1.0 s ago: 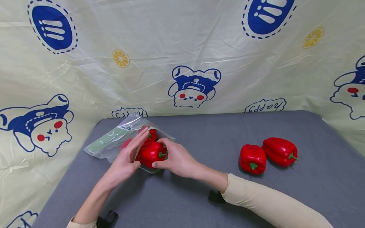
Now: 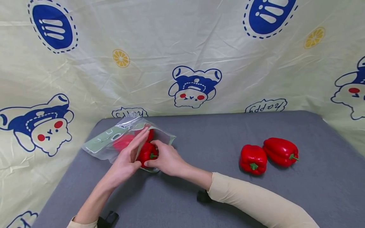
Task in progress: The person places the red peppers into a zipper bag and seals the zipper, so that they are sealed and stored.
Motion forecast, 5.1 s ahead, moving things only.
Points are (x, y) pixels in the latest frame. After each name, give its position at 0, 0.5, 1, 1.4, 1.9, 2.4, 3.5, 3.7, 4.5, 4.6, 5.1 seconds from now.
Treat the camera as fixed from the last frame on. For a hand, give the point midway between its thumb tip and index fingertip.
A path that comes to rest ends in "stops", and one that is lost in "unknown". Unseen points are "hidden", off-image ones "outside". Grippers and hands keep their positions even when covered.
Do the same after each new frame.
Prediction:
red bell pepper: (253, 160) (253, 160) (253, 160) (253, 160) (253, 160) (253, 160) (253, 160) (254, 159) (250, 155) (250, 155) (242, 152)
right hand: (155, 153) (156, 154) (161, 153) (169, 154) (191, 153) (218, 155) (257, 157) (258, 157) (254, 156) (254, 155) (247, 153)

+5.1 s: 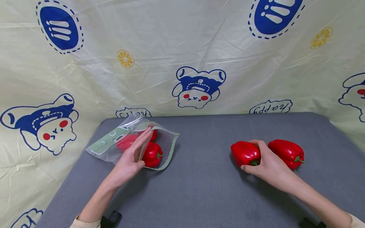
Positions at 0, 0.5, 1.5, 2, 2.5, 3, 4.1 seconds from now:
red bell pepper: (246, 154) (236, 151) (231, 152) (230, 152) (223, 151) (212, 149) (179, 146)
right hand: (251, 155) (241, 151) (237, 152) (236, 152) (230, 152) (219, 150) (188, 146)

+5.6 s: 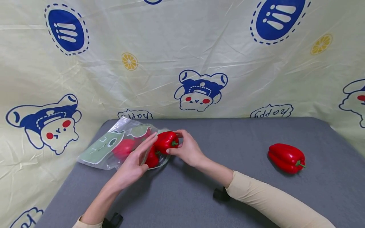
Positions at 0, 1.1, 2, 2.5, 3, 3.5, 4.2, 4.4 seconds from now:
red bell pepper: (166, 142) (161, 142) stops
red bell pepper: (144, 136) (139, 134) (135, 134) stops
right hand: (177, 141) (175, 142) (166, 144) (172, 145) (185, 146) (202, 146) (241, 150) (252, 152)

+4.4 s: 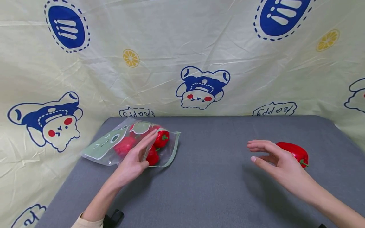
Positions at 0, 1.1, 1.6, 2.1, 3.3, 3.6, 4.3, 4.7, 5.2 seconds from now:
red bell pepper: (151, 156) (151, 156) (151, 156) (151, 156) (151, 156) (151, 156) (151, 156) (151, 156) (137, 151)
long red bell pepper: (293, 154) (289, 156) (290, 157) (277, 155) (222, 145) (209, 146) (182, 149) (171, 152) (160, 154)
right hand: (255, 151) (296, 152) (299, 154) (286, 154) (231, 145) (219, 145) (194, 148) (182, 150) (169, 152)

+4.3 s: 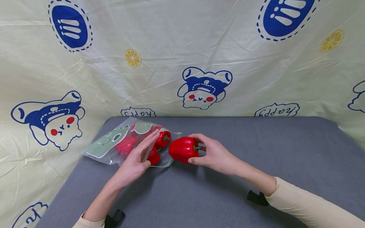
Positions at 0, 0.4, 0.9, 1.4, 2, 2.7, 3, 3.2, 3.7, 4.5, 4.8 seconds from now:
red bell pepper: (152, 156) (152, 156) (138, 150) (133, 149) (126, 147) (124, 146) (122, 147) stops
long red bell pepper: (184, 149) (172, 152) (162, 154) (157, 155) (153, 152) (152, 150) (152, 150) (151, 151) (148, 151) stops
red bell pepper: (126, 146) (126, 146) (123, 141) (122, 139) hidden hidden hidden hidden hidden hidden hidden
right hand: (195, 148) (183, 150) (170, 152) (166, 152) (161, 151) (160, 149) (161, 148) (164, 147) (172, 148) (178, 156) (176, 160)

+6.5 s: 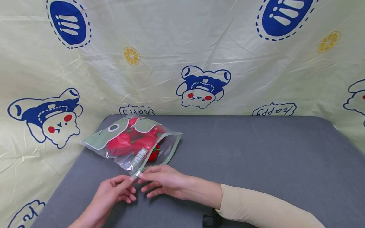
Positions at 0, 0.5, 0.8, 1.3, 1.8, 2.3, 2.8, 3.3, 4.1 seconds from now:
right hand: (146, 176) (145, 177) (146, 178) (148, 176) (152, 171) (154, 168) (155, 167) (157, 164) (160, 160)

